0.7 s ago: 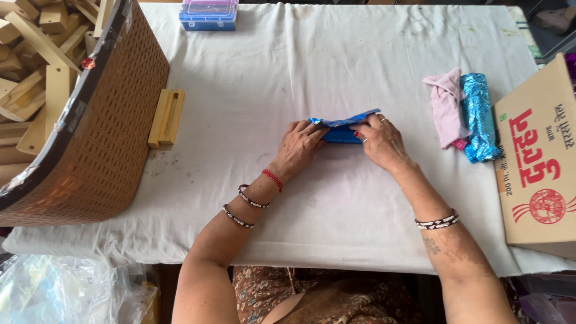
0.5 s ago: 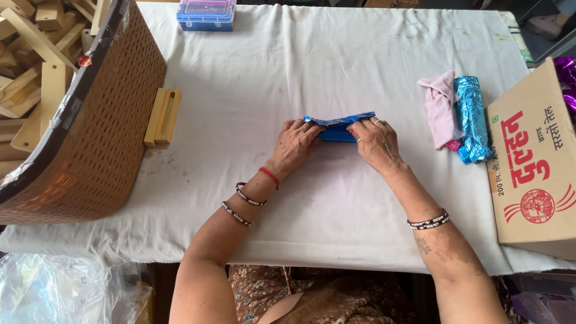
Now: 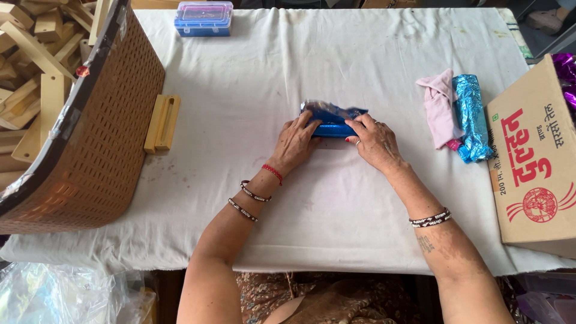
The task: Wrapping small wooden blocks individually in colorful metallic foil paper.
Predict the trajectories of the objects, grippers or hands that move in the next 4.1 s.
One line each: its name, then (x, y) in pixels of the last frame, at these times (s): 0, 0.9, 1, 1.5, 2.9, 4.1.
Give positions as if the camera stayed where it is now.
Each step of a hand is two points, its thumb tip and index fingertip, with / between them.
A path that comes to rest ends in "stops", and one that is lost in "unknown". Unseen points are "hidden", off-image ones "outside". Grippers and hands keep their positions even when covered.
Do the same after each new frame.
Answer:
block wrapped in dark blue foil: (333, 127) (335, 137) (335, 135) (337, 131) (339, 135) (341, 138)
right hand: (347, 139)/(348, 122) (357, 139)/(353, 132) (357, 138)/(352, 133) (351, 134)/(355, 128) (355, 133)/(355, 129) (357, 143)/(359, 131)

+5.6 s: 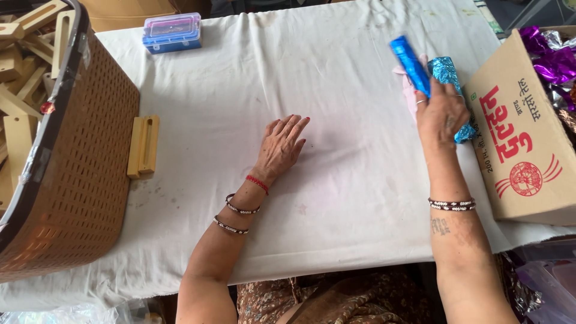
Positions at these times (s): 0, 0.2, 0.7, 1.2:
block wrapped in dark blue foil: (412, 68) (432, 80) (434, 84) (438, 91)
left hand: (303, 140)/(306, 117) (302, 142)/(307, 119) (303, 144)/(308, 123) (303, 144)/(303, 135)
right hand: (414, 97)/(428, 84) (429, 102)/(445, 101) (427, 98)/(446, 94) (348, 136)/(345, 116)

